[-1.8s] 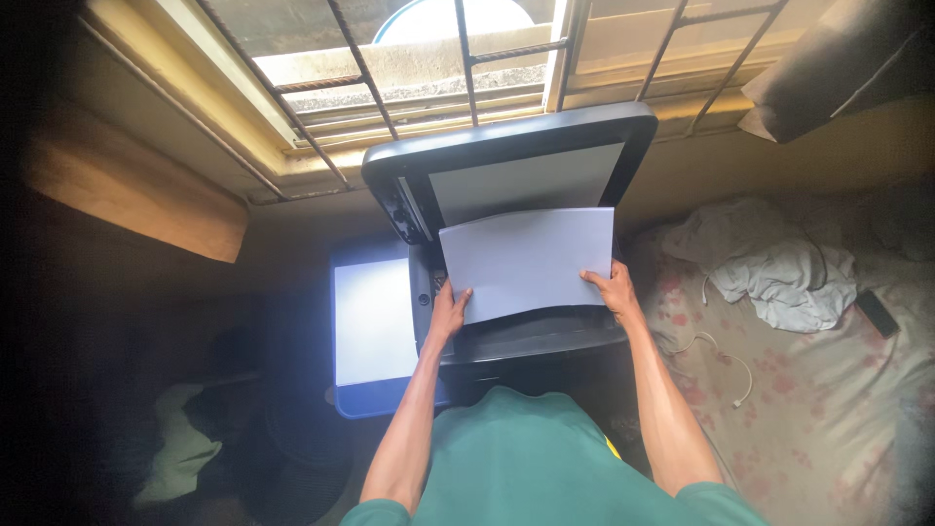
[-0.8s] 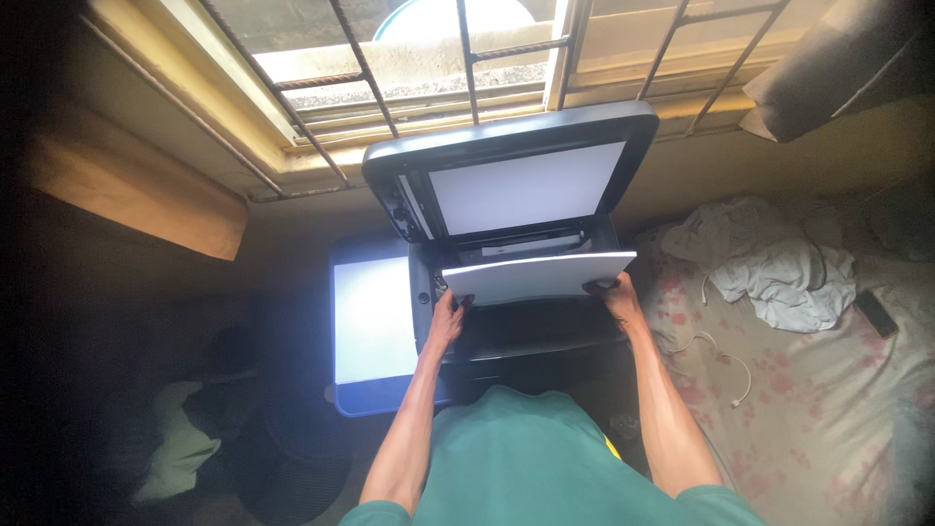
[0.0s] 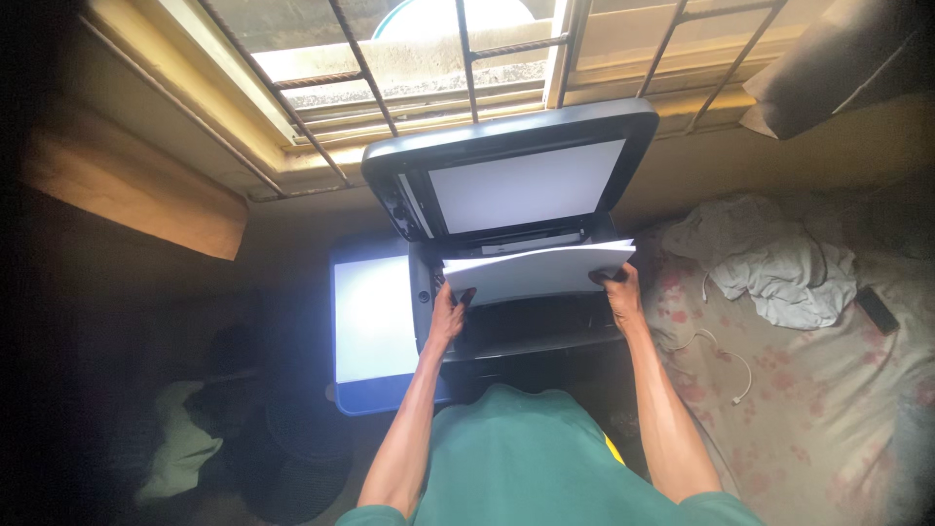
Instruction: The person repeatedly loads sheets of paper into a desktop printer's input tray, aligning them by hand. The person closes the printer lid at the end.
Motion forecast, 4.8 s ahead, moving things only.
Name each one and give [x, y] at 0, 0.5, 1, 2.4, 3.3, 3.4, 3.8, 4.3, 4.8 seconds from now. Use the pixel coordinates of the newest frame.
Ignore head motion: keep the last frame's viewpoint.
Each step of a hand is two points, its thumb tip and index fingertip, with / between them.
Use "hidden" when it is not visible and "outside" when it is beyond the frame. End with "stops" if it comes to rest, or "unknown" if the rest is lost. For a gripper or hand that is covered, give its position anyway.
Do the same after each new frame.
stack of white paper: [535, 272] [531, 269] [530, 286] [524, 290] [526, 289] [525, 289] [525, 289] [526, 289] [519, 285]
left hand: [472, 292]/[467, 277] [465, 291]/[460, 273] [470, 305]/[454, 293] [468, 306]/[446, 289] [469, 308]/[447, 291] [469, 308]/[448, 292] [469, 309]/[448, 293] [469, 309]/[451, 290] [457, 292]/[442, 280]
right hand: [591, 278]/[592, 268] [589, 272]/[589, 263] [583, 279]/[591, 267] [578, 281]/[596, 261] [579, 282]/[600, 263] [578, 282]/[601, 263] [577, 283]/[601, 265] [577, 288]/[600, 260] [567, 274]/[570, 260]

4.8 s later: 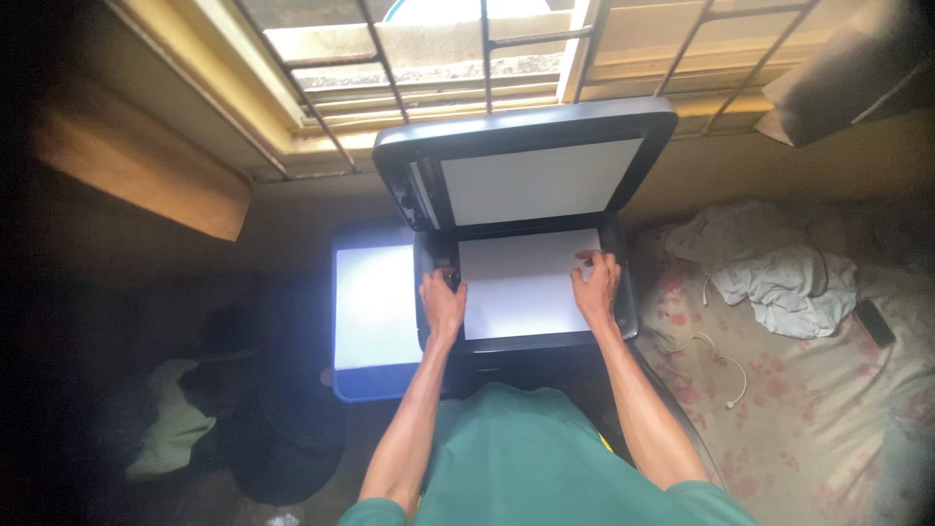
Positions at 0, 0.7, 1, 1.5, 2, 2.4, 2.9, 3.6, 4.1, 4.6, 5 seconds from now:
white paper sheet: [375, 305] [375, 305] [375, 305] [372, 302] [359, 294] [335, 296] [456, 262] [532, 277] [530, 281] [533, 280] [523, 269]
left hand: [464, 285]/[450, 272] [356, 323]/[334, 317] [352, 333]/[331, 327] [356, 341]/[340, 336] [350, 334]/[332, 318] [308, 275]/[259, 228] [398, 273]/[398, 271] [468, 292]/[458, 286] [468, 296]/[456, 285] [467, 292]/[453, 284] [382, 301]/[376, 301]
right hand: [575, 271]/[579, 257] [380, 327]/[386, 307] [392, 339]/[407, 318] [395, 336]/[412, 316] [387, 322]/[385, 302] [380, 288]/[379, 269] [513, 264]/[531, 242] [591, 278]/[612, 262] [588, 282]/[615, 266] [591, 274]/[616, 257] [443, 293]/[443, 279]

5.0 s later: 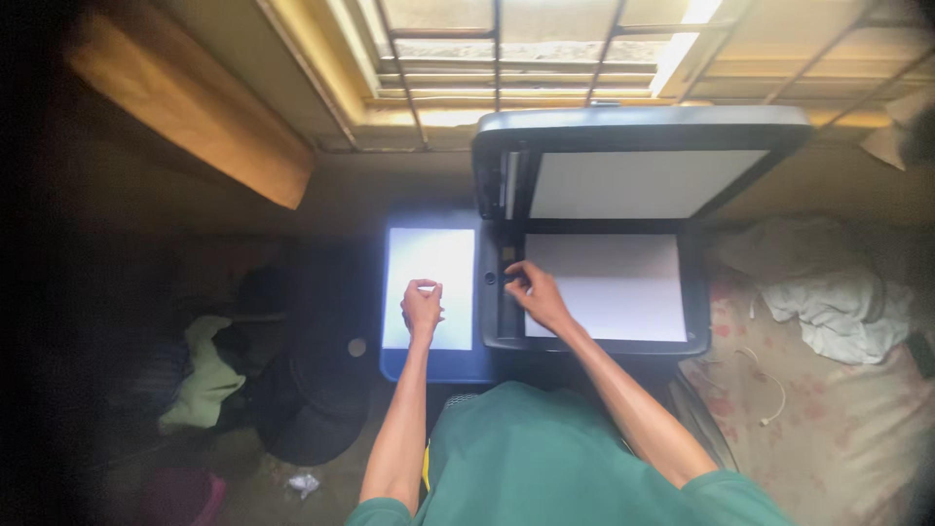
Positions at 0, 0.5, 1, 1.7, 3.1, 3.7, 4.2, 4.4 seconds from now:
white paper sheet: [435, 278] [435, 278] [426, 283] [421, 282] [463, 271] [592, 303] [600, 292] [600, 292]
left hand: [440, 287]/[432, 286] [400, 322]/[380, 315] [402, 331]/[385, 320] [401, 331]/[385, 320] [408, 230]/[410, 226] [531, 268]/[522, 266] [524, 278]/[514, 265] [525, 275]/[516, 264]
right hand: [509, 288]/[510, 274] [438, 310]/[462, 289] [446, 316]/[471, 294] [439, 309]/[455, 289] [537, 261]/[548, 244] [665, 281]/[667, 277] [669, 261]/[679, 255] [663, 270]/[679, 258]

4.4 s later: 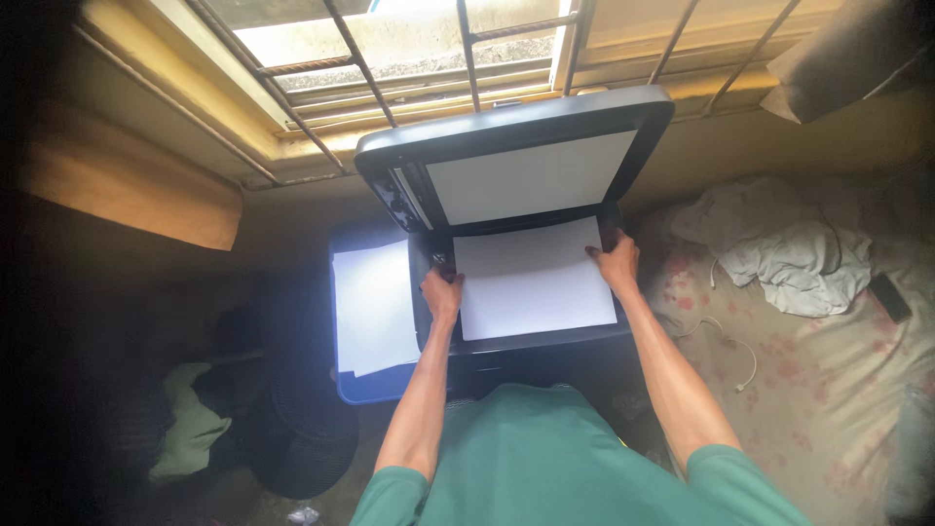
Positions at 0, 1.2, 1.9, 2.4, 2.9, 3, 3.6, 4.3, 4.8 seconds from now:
white paper sheet: [375, 307] [375, 307] [375, 307] [359, 299] [352, 297] [349, 298] [264, 289] [369, 278] [523, 271]
left hand: [460, 276]/[450, 267] [423, 283]/[418, 283] [368, 348]/[348, 356] [370, 356]/[356, 360] [347, 346]/[344, 346] [339, 346]/[337, 344] [257, 317]/[259, 310] [305, 258]/[305, 250] [461, 285]/[450, 276]
right hand: [588, 247]/[602, 233] [519, 257]/[518, 246] [401, 360]/[397, 331] [401, 371]/[397, 330] [392, 352]/[395, 316] [389, 346]/[393, 311] [370, 296]/[376, 261] [450, 263]/[450, 256] [580, 256]/[589, 252]

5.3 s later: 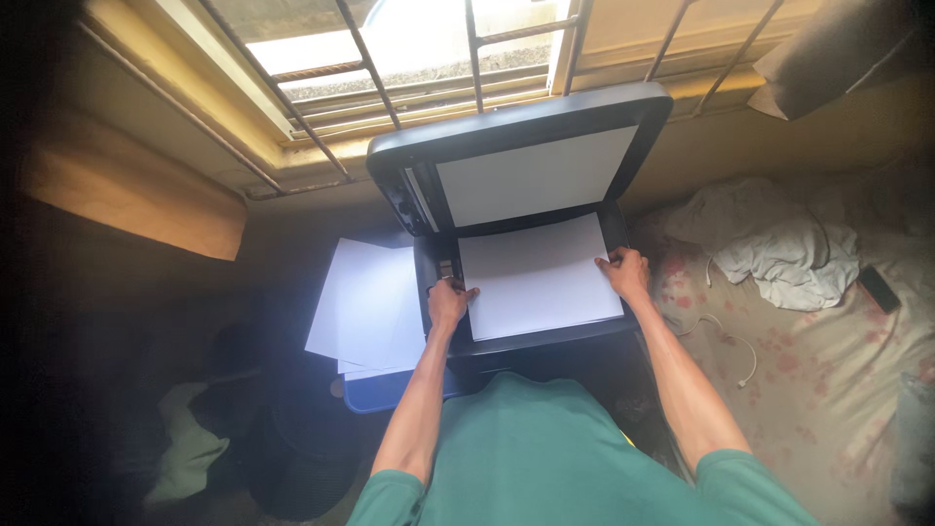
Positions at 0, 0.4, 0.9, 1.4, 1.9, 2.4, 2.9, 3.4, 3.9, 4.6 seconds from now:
white paper sheet: [364, 305] [364, 305] [364, 305] [364, 305] [364, 305] [364, 305] [350, 291] [285, 277] [361, 283] [547, 282]
left hand: [477, 293]/[462, 290] [479, 295]/[462, 294] [480, 297]/[461, 293] [454, 282]/[446, 283] [356, 303]/[350, 304] [338, 338]/[312, 324] [326, 327]/[320, 325] [248, 294]/[247, 289] [288, 273]/[284, 261] [476, 294]/[465, 290]
right hand: [596, 261]/[610, 261] [598, 264]/[615, 257] [600, 266]/[616, 255] [583, 252]/[592, 245] [395, 308]/[395, 302] [398, 335]/[415, 314] [399, 336]/[416, 313] [374, 273]/[392, 227] [434, 264]/[434, 247] [600, 259]/[617, 246]

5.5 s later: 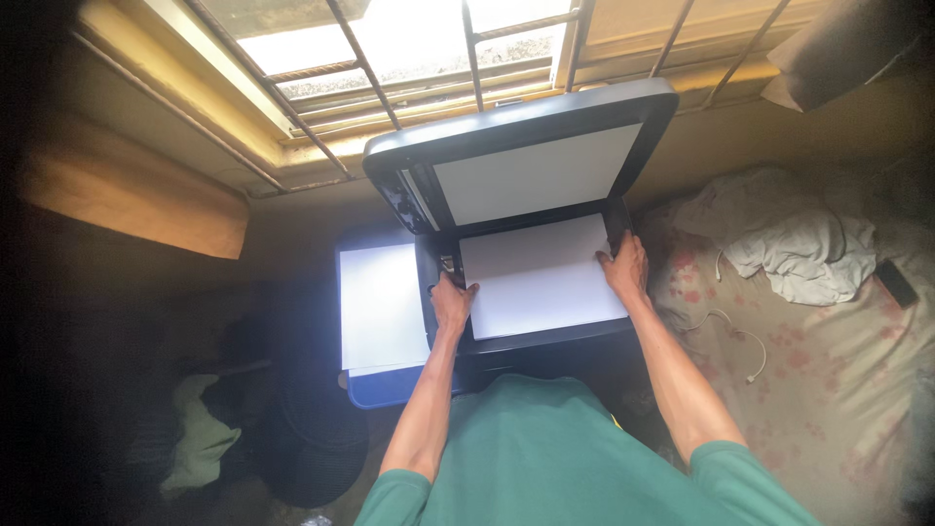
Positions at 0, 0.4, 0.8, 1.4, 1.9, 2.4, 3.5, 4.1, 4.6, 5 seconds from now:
white paper sheet: [381, 307] [381, 307] [381, 307] [381, 307] [379, 303] [378, 304] [225, 337] [373, 299] [528, 280] [531, 280]
left hand: [476, 287]/[459, 282] [471, 284]/[453, 280] [384, 296]/[372, 295] [362, 352]/[333, 346] [360, 362]/[349, 356] [362, 360]/[346, 358] [226, 317]/[222, 310] [296, 278]/[293, 270] [466, 294]/[452, 274] [467, 286]/[455, 271]
right hand: [599, 254]/[619, 238] [601, 247]/[633, 225] [481, 267]/[480, 260] [384, 346]/[388, 323] [410, 363]/[404, 331] [411, 376]/[401, 342] [361, 296]/[382, 239] [437, 284]/[444, 273] [577, 266]/[595, 250] [585, 271]/[614, 250]

